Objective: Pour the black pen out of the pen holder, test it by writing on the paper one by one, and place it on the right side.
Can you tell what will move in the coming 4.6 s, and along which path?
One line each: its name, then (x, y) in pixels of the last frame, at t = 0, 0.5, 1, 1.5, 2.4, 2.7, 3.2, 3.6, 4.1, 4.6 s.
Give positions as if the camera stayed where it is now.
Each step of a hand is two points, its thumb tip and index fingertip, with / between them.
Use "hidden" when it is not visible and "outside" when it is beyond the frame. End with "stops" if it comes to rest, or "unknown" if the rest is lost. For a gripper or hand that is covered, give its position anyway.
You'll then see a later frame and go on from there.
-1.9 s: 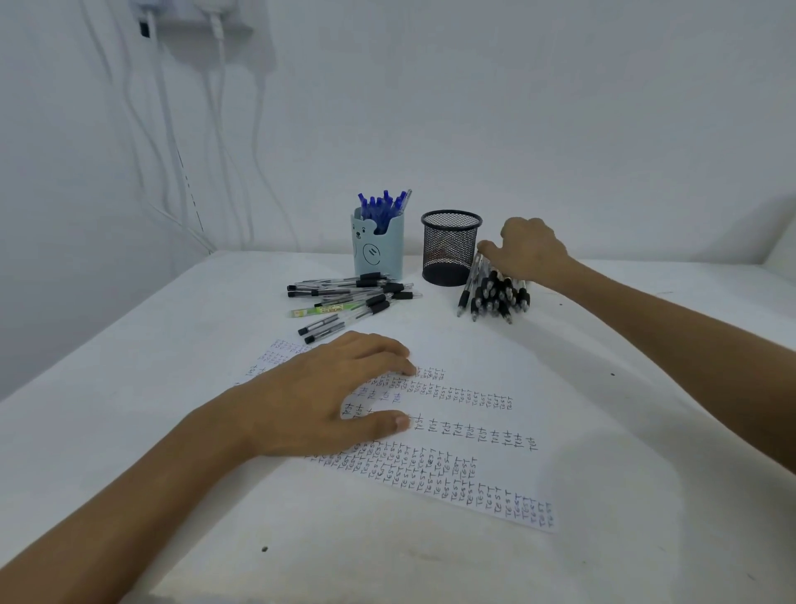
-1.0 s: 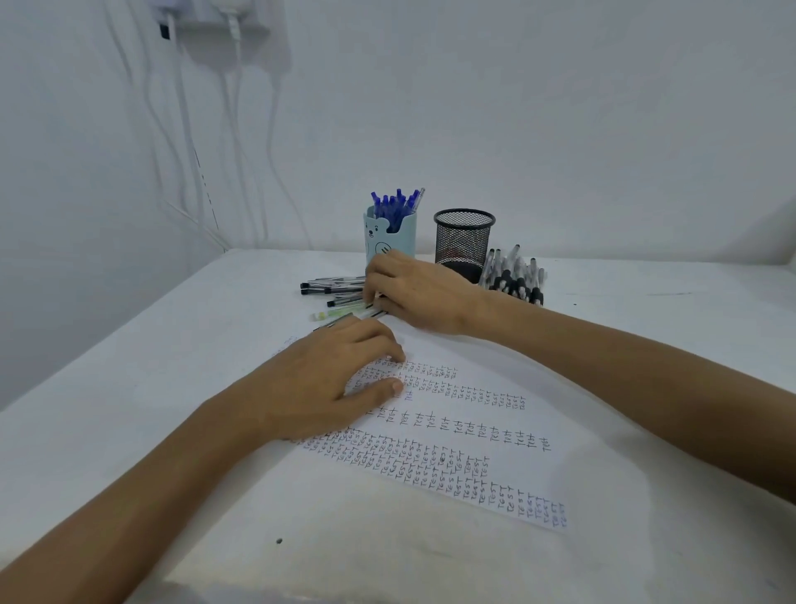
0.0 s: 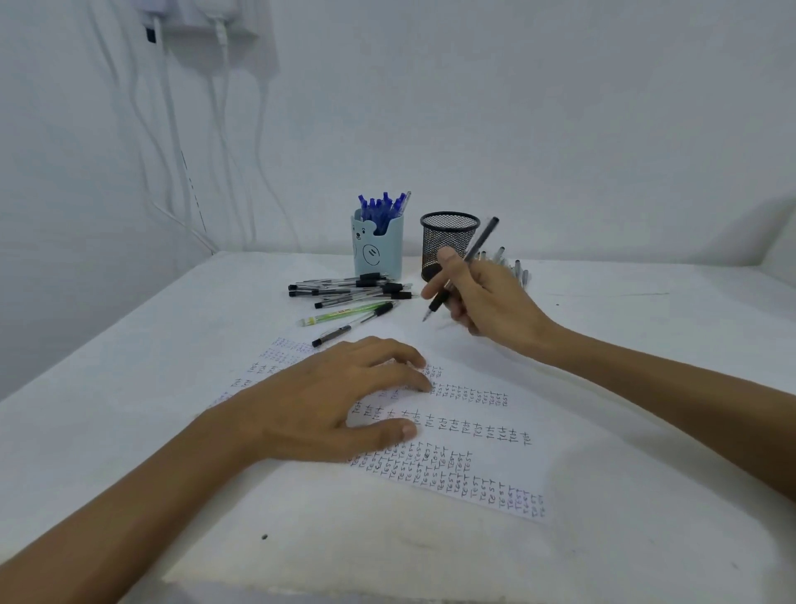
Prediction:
clear pen with black grip: (461, 268) (483, 309) (478, 316) (477, 313) (477, 310) (487, 300) (477, 303) (489, 281) (491, 283) hidden
right hand: (445, 248)/(425, 296) (450, 338)/(452, 348) (447, 351)/(451, 360) (449, 347)/(455, 357) (450, 342)/(457, 352) (454, 325)/(463, 340) (474, 276)/(463, 299) (472, 258)/(481, 284) (471, 250)/(494, 256) (431, 276)/(435, 277)

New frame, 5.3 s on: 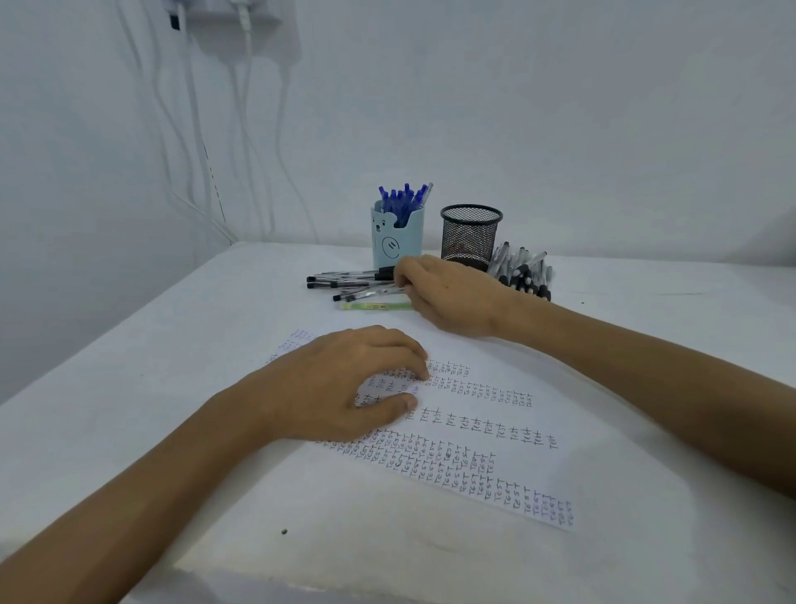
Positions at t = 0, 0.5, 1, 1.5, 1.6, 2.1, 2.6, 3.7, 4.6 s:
clear pen with black grip: (412, 288) (441, 264) (498, 288) (507, 301) (508, 305) (504, 312) (503, 312) (519, 295) (487, 312)
left hand: (416, 395)/(427, 375) (417, 395)/(428, 372) (430, 417)/(448, 378) (430, 412)/(433, 384) (430, 415)/(440, 379) (431, 418)/(448, 380) (429, 420)/(447, 380) stops
right hand: (408, 289)/(405, 285) (408, 272)/(453, 293) (461, 296)/(467, 319) (469, 341)/(476, 347) (472, 346)/(480, 352) (465, 356)/(474, 363) (467, 354)/(475, 360) (475, 324)/(494, 332) (480, 286)/(469, 308)

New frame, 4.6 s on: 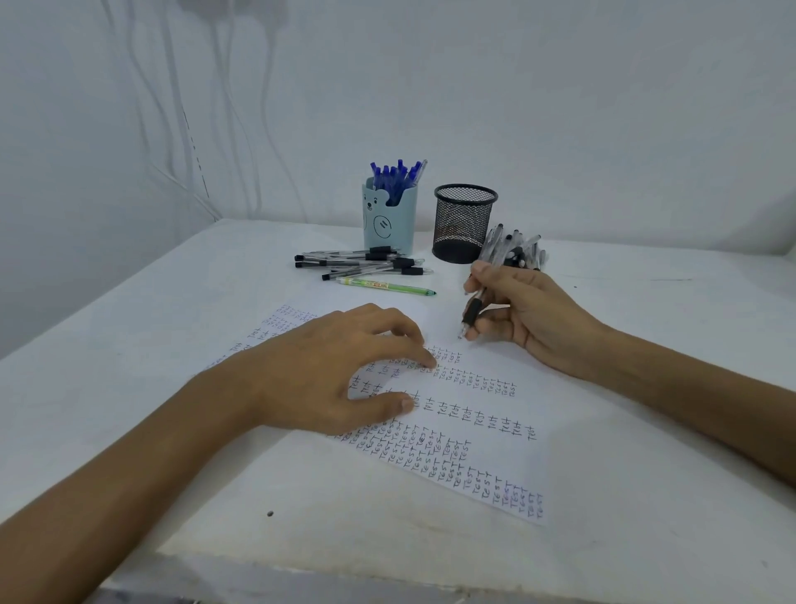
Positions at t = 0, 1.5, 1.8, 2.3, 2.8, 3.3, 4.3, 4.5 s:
clear pen with black grip: (484, 289) (459, 280) stops
green pen: (386, 285) (385, 285) (383, 279) (454, 243) (495, 294) stops
right hand: (474, 266)/(462, 289) (397, 283)/(414, 285) (406, 268)/(408, 267) (440, 260)/(452, 269) (469, 318)/(476, 327) (466, 332)/(475, 339) (473, 326)/(480, 332) (473, 320)/(483, 328)

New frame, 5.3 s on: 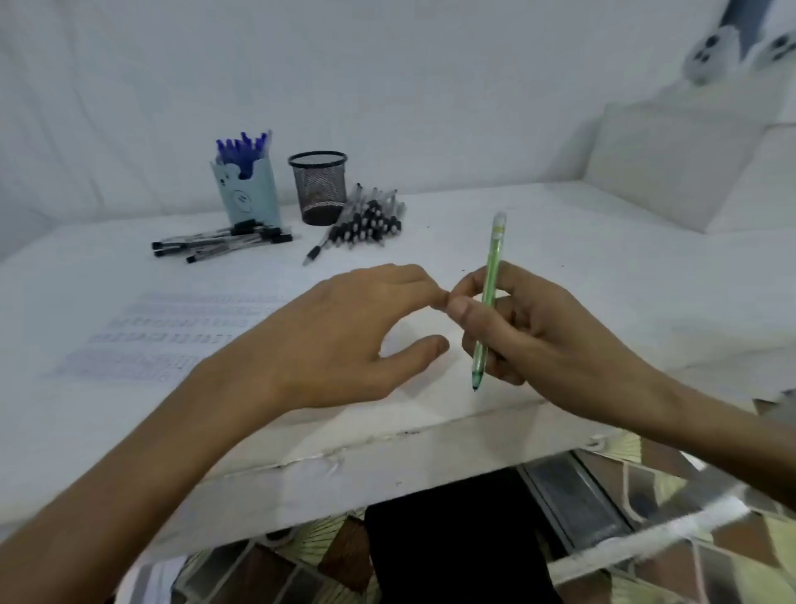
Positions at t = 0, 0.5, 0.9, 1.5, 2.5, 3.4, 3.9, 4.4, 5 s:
green pen: (489, 300) outside outside outside hidden hidden hidden hidden hidden
clear pen with black grip: hidden hidden hidden hidden hidden (233, 238) (265, 198) (326, 213) (334, 231)
sheet of paper with writing: (218, 339) (218, 339) (218, 339) (218, 339) (218, 339) (218, 339) (247, 313) (231, 315) (237, 323)
left hand: (445, 335)/(454, 311) outside outside outside (323, 304)/(330, 285) (212, 290)/(229, 287) (229, 330)/(252, 292) (246, 335)/(262, 292) (250, 337)/(270, 293)
right hand: (456, 300)/(453, 314) outside outside outside (377, 262)/(384, 272) (239, 229)/(238, 228) (223, 192)/(289, 221) (294, 167)/(293, 209) (301, 262)/(297, 266)

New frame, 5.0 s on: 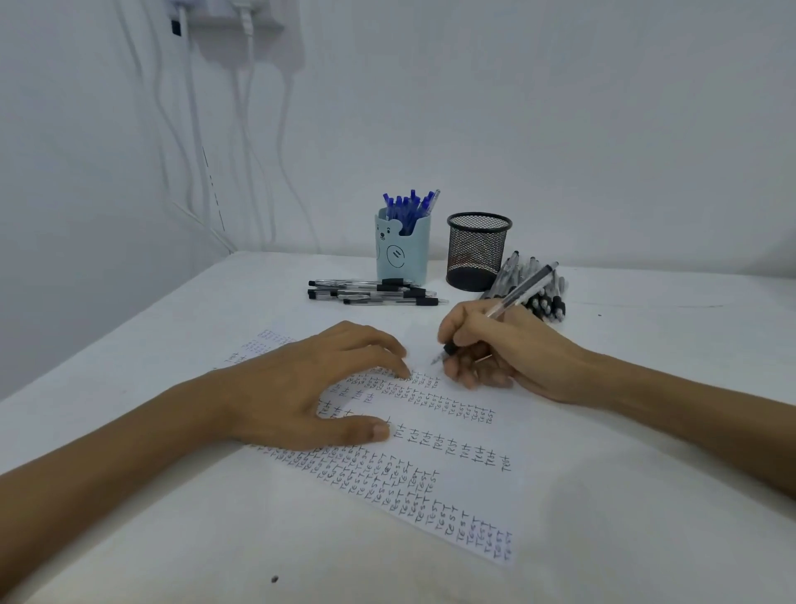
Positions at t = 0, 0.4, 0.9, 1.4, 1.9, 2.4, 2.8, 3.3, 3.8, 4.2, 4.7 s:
clear pen with black grip: (495, 313) (489, 320) (486, 320) (486, 319) (486, 318) (488, 311) (488, 303) (521, 275) (523, 289) hidden hidden
left hand: (386, 426)/(413, 373) (388, 432)/(424, 379) (387, 433)/(423, 380) (388, 437)/(414, 362) (387, 429)/(421, 377) (385, 435)/(410, 365) (386, 405)/(409, 364) (381, 403)/(409, 369) (389, 408)/(411, 357) (381, 399)/(404, 347) (372, 398)/(395, 363)
right hand: (450, 341)/(447, 346) (444, 355)/(458, 365) (444, 357)/(454, 366) (447, 354)/(461, 365) (445, 352)/(462, 364) (449, 334)/(463, 352) (455, 282)/(456, 296) (492, 242)/(517, 275) (505, 249)/(524, 244) (417, 287)/(419, 280) (353, 290)/(349, 272)

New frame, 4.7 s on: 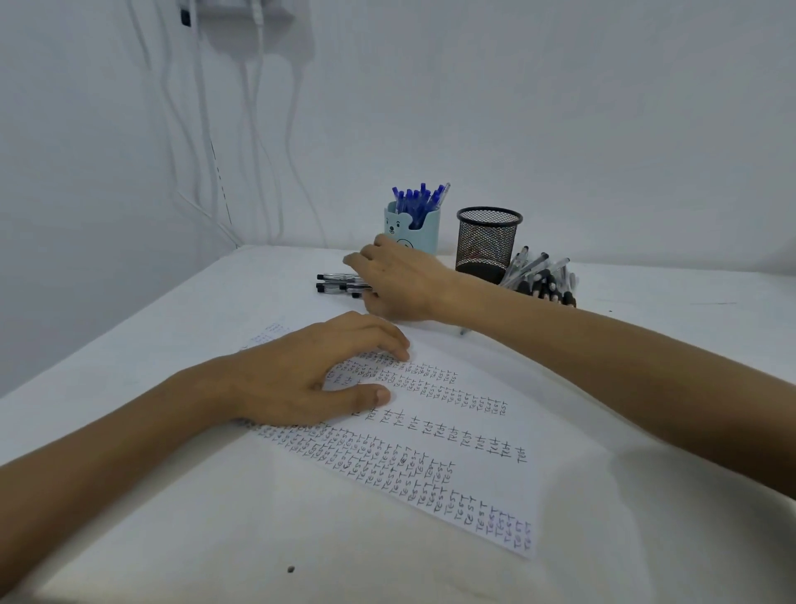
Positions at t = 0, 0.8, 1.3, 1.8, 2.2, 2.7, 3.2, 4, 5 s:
clear pen with black grip: (366, 280) (419, 249) (519, 282) (513, 307) (504, 313) (502, 314) (501, 312) (502, 308) (507, 299)
right hand: (362, 283)/(358, 266) (393, 229)/(404, 263) (508, 232)/(471, 285) (460, 344)/(461, 350) (464, 350)/(471, 359) (464, 351)/(472, 361) (463, 345)/(470, 359) (463, 341)/(476, 355) (503, 265)/(478, 294)

